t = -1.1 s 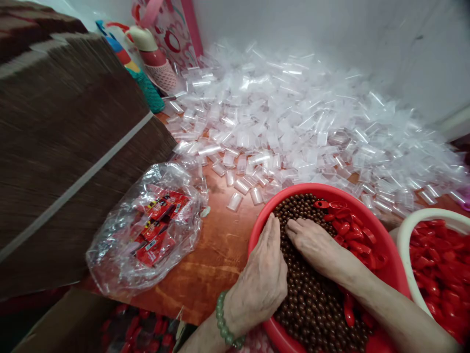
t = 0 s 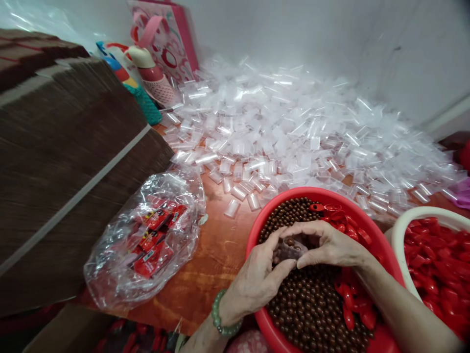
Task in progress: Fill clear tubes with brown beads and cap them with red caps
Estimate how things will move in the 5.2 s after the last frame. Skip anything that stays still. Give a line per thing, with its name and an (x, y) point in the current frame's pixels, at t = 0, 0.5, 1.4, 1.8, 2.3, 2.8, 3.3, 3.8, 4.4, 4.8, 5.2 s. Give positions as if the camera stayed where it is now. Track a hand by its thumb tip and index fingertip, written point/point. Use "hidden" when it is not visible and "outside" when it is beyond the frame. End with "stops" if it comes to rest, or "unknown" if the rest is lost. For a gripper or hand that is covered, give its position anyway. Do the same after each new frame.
clear plastic tube: (289, 251) (287, 246) (283, 255) (282, 242) (285, 243) (283, 242) (285, 247) (282, 242) (276, 244) (277, 243) (279, 241)
red plastic cap: (316, 207) (316, 207) (316, 207) (314, 204) (294, 229) (288, 233) (292, 233) (290, 234) (281, 236) (285, 234) (279, 229)
left hand: (294, 261)/(297, 228) (293, 257)/(296, 233) (287, 263)/(295, 256) (293, 248)/(293, 240) (295, 247)/(298, 240) (290, 246)/(294, 237) (299, 266)/(301, 245) (293, 243)/(290, 219) (287, 245)/(291, 235) (288, 244)/(289, 225) (285, 243)/(278, 212)
right hand: (299, 270)/(280, 242) (293, 257)/(292, 245) (326, 212)/(320, 207) (321, 208)/(322, 210) (303, 233)/(290, 223) (309, 243)/(287, 230) (309, 240)/(292, 237) (315, 244)/(291, 236) (307, 250)/(286, 242) (302, 234)/(297, 217) (278, 271)/(280, 219)

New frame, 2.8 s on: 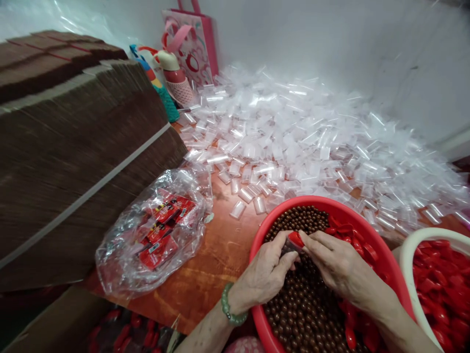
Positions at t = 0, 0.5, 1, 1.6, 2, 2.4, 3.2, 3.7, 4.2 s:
red plastic cap: (296, 239) (301, 240) (298, 241) (289, 242) (294, 240) (288, 235) (278, 247) hidden hidden
left hand: (296, 253)/(300, 244) (305, 275)/(307, 253) (299, 251)/(297, 226) (293, 252)/(297, 242) (294, 251)/(296, 232) (291, 250)/(285, 218) (292, 259)/(288, 219) unknown
right hand: (315, 253)/(293, 237) (316, 250)/(298, 244) (321, 254)/(297, 243) (313, 260)/(291, 249) (309, 243)/(304, 225) (282, 278)/(287, 225) (286, 268)/(285, 232) unknown

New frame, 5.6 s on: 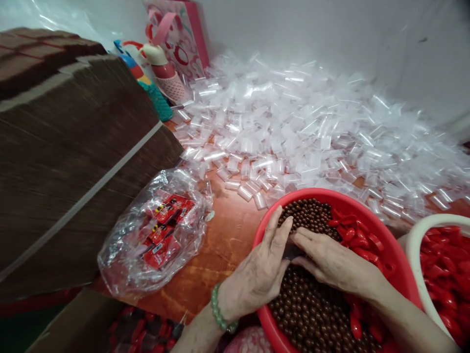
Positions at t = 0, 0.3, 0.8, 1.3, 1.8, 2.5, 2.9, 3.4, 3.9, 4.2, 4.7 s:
clear plastic tube: (291, 249) (290, 255) (292, 247) (291, 246) (293, 249) (283, 241) (287, 238) (290, 249) (286, 246) (279, 246) (284, 243)
left hand: (280, 258)/(289, 219) (278, 263)/(293, 225) (274, 263)/(282, 227) (272, 249)/(274, 219) (290, 259)/(292, 225) (289, 252)/(291, 238) (293, 257)/(293, 236) (296, 273)/(299, 246) (287, 271)/(298, 242) (289, 252)/(293, 240) (293, 252)/(298, 243)
right hand: (293, 259)/(280, 246) (283, 272)/(270, 245) (295, 254)/(284, 243) (300, 255)/(282, 250) (298, 272)/(285, 252) (304, 240)/(293, 233) (304, 245)/(292, 223) (300, 258)/(286, 241) (298, 271)/(278, 232) (301, 282)/(280, 234) (339, 224)/(331, 225)

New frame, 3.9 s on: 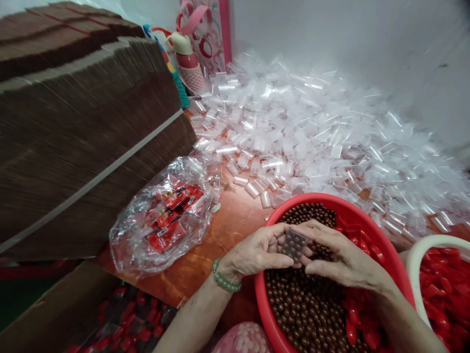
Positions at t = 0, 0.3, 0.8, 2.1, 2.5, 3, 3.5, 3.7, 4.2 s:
red plastic cap: hidden hidden (339, 227) (332, 228) (314, 235) (307, 235) (314, 239) (305, 241) (303, 242)
left hand: (298, 267)/(309, 241) (298, 251)/(302, 240) (302, 251)/(307, 243) (320, 255)/(305, 245) (315, 249)/(305, 233) (309, 246)/(310, 239) (321, 261)/(319, 258) (321, 263)/(319, 259) (317, 265)/(317, 263)
right hand: (306, 270)/(290, 230) (309, 280)/(292, 232) (343, 232)/(335, 232) (342, 233)/(340, 224) (327, 240)/(320, 231) (310, 242)/(302, 229) (320, 244)/(315, 231) (315, 248)/(308, 243) (312, 251)/(304, 246)

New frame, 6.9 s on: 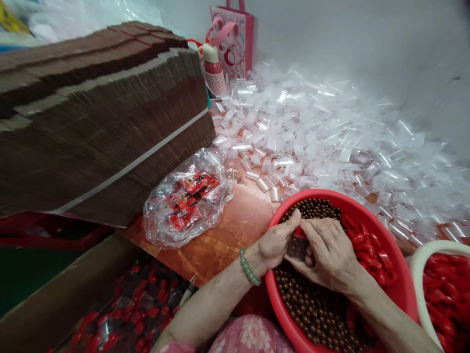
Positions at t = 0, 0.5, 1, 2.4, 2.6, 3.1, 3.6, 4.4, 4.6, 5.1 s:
clear plastic tube: (297, 247) (292, 258) hidden hidden hidden hidden hidden hidden hidden hidden
clear plastic tube: hidden hidden hidden (278, 222) (298, 229) (314, 226) (304, 233) (312, 230) stops
left hand: (304, 211)/(320, 243) (292, 223)/(309, 247) (135, 283)/(130, 275) (280, 227)/(282, 218) (297, 235)/(299, 227) (294, 242)/(298, 213) (289, 242)/(298, 209) (313, 238)/(318, 233) (314, 244)/(317, 243) (320, 242)/(317, 245)
right hand: (292, 251)/(296, 223) (290, 261)/(288, 234) (296, 242)/(292, 227) (301, 245)/(297, 220) (297, 243)/(296, 218) (319, 229)/(310, 226) (300, 246)/(291, 232) (316, 236)/(312, 221) (316, 242)/(314, 230) (313, 242)/(315, 231)

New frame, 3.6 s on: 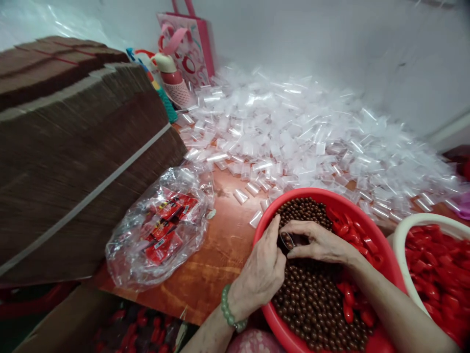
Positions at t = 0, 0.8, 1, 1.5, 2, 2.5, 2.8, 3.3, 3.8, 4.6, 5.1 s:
clear plastic tube: (291, 240) (297, 237) (300, 242) (298, 240) (297, 237) (289, 227) (290, 227) (290, 232) (293, 233) (289, 240) (277, 235)
red plastic cap: hidden hidden hidden hidden hidden hidden hidden (334, 212) (331, 211) (325, 219) (309, 227)
left hand: (277, 253)/(281, 217) (300, 245)/(304, 237) (301, 250)/(305, 247) (305, 248)/(305, 250) (304, 241)/(302, 246) (297, 237)/(296, 228) (299, 240)/(299, 230) (305, 249)/(299, 232) (307, 257)/(302, 229) (307, 249)/(303, 242) (299, 239)/(288, 238)
right hand: (288, 255)/(278, 241) (301, 243)/(295, 227) (301, 250)/(298, 237) (299, 250)/(299, 237) (297, 244)/(310, 239) (315, 229)/(313, 216) (326, 231)/(323, 230) (332, 220)/(335, 216) (333, 215)/(333, 214) (324, 212)/(320, 207) (318, 219)/(316, 216)

